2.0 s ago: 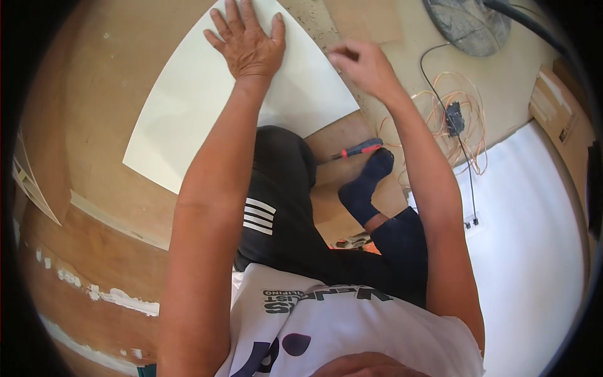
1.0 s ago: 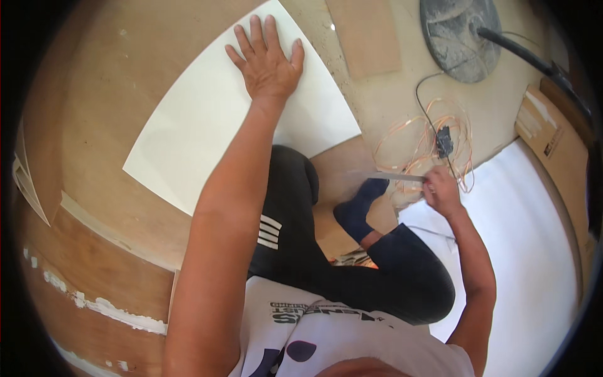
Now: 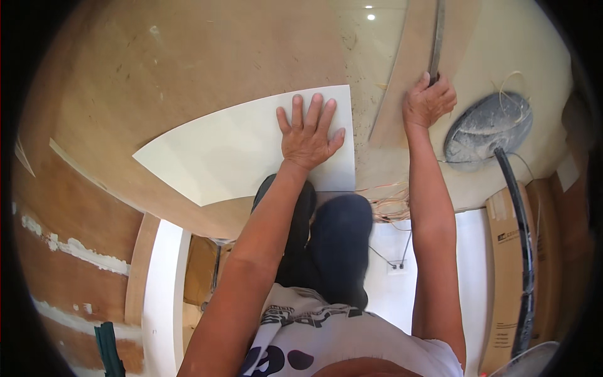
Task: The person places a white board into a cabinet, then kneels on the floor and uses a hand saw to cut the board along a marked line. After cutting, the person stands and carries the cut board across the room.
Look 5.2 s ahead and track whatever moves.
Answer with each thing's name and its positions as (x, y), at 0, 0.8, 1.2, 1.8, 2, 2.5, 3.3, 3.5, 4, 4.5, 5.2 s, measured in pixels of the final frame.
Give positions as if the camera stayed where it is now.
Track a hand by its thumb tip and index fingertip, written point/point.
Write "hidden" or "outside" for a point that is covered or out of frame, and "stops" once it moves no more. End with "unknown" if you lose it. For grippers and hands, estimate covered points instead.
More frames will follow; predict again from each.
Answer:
metal file with red and black handle: (436, 55) (431, 67) (431, 67) (431, 67) (431, 62) (382, 142) (379, 145) (381, 133) (459, 105) (440, 92) (439, 98)
left hand: (340, 128)/(329, 100) (336, 124)/(326, 95) (339, 126)/(330, 96) (340, 85)/(325, 91) (341, 75)/(332, 87) (342, 77)/(331, 91) (346, 82)/(335, 97) (346, 82)/(336, 97) (345, 80)/(335, 93) (347, 72)/(334, 82) (345, 76)/(331, 87)
right hand: (421, 74)/(440, 72) (359, 91)/(364, 85) (348, 89)/(348, 89) (369, 76)/(372, 72) (423, 73)/(439, 71) (372, 145)/(383, 119) (379, 146)/(383, 119) (378, 139)/(380, 119) (438, 102)/(444, 89) (426, 77)/(431, 74) (423, 80)/(425, 78)

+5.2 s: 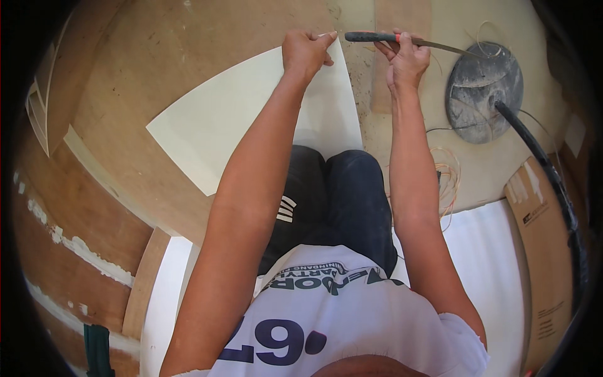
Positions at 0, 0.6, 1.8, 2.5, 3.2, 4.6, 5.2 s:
metal file with red and black handle: (418, 41) (356, 36) (377, 148) (377, 149) (380, 145) (384, 146) (392, 152)
left hand: (335, 36)/(325, 49) (337, 39)/(328, 51) (312, 23)/(303, 27) (324, 26)/(314, 35) (332, 28)/(320, 34) (337, 41)/(328, 54) (336, 34)/(327, 47)
right hand: (402, 33)/(405, 34) (349, 44)/(350, 39) (353, 154)/(366, 150) (353, 154)/(369, 151) (358, 155)/(374, 155) (363, 164)/(376, 160) (376, 162)/(387, 158)

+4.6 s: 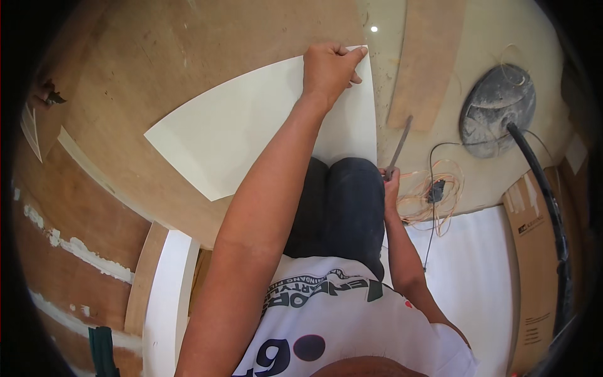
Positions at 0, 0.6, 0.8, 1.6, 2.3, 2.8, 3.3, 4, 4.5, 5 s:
metal file with red and black handle: (395, 156) (403, 164) (422, 152) (442, 57) (447, 57) (456, 67) (388, 101) (381, 104) (379, 88) (378, 107)
right hand: (372, 172)/(384, 169) (386, 173)/(396, 168) (407, 160)/(409, 156) (446, 47)/(442, 47) (437, 48)/(434, 47) (437, 64)/(434, 58) (389, 114)/(387, 89) (382, 119)/(381, 94) (380, 95)/(379, 74) (376, 107)/(375, 85)

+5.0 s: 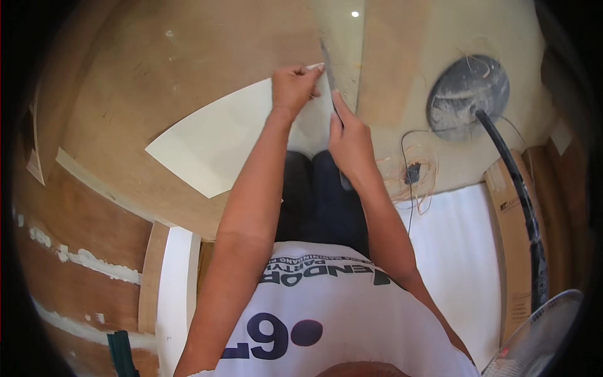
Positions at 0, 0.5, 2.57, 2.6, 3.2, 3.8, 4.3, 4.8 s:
metal file with red and black handle: (338, 113) (333, 98) (329, 116) (331, 118) (334, 101) (350, 137) (332, 132) (336, 130)
left hand: (321, 67)/(314, 81) (319, 66)/(312, 80) (315, 61)/(306, 76) (316, 60)/(307, 76) (314, 68)/(305, 82) (313, 114)/(315, 79) (314, 121)/(310, 76) unknown
right hand: (336, 114)/(336, 94) (333, 106)/(335, 85) (327, 136)/(328, 117) (329, 130)/(330, 112) (330, 119)/(332, 101) (349, 144)/(351, 125) (330, 137)/(333, 119) (334, 138)/(338, 120)

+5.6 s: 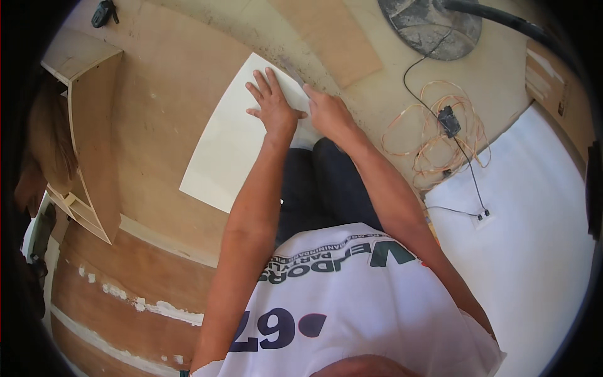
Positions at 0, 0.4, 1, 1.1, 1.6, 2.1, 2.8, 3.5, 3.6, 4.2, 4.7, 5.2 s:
metal file with red and black handle: (309, 96) (324, 115) (326, 122) (328, 120) (329, 120) (389, 158) (340, 134) (341, 124) (342, 131) (349, 143) (357, 142) (358, 133)
right hand: (314, 106)/(310, 90) (325, 118)/(320, 101) (330, 130)/(324, 113) (330, 130)/(324, 113) (330, 125)/(323, 108) (386, 164)/(386, 147) (340, 140)/(338, 122) (342, 127)/(336, 111) (345, 136)/(338, 119) (353, 152)/(349, 133) (354, 148)/(350, 130) (357, 143)/(352, 125)

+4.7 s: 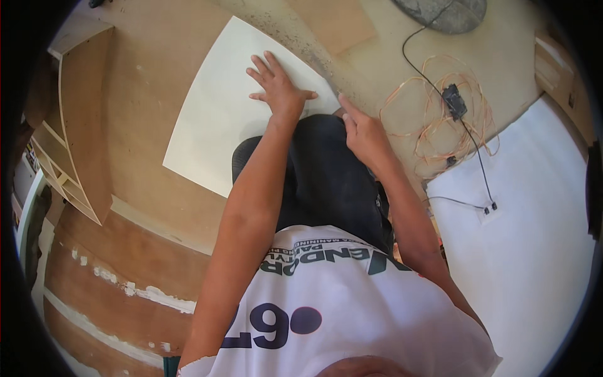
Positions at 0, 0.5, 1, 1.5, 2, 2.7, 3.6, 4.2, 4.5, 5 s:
metal file with red and black handle: (347, 111) (348, 102) (360, 117) (350, 112) (349, 125) (357, 114) (361, 133) (351, 110) (362, 121) (381, 86)
right hand: (344, 117)/(340, 98) (347, 112)/(341, 94) (360, 121)/(356, 104) (353, 122)/(349, 104) (353, 126)/(348, 108) (359, 124)/(354, 106) (362, 136)/(359, 117) (350, 113)/(345, 97) (356, 119)/(353, 104) (379, 94)/(379, 82)

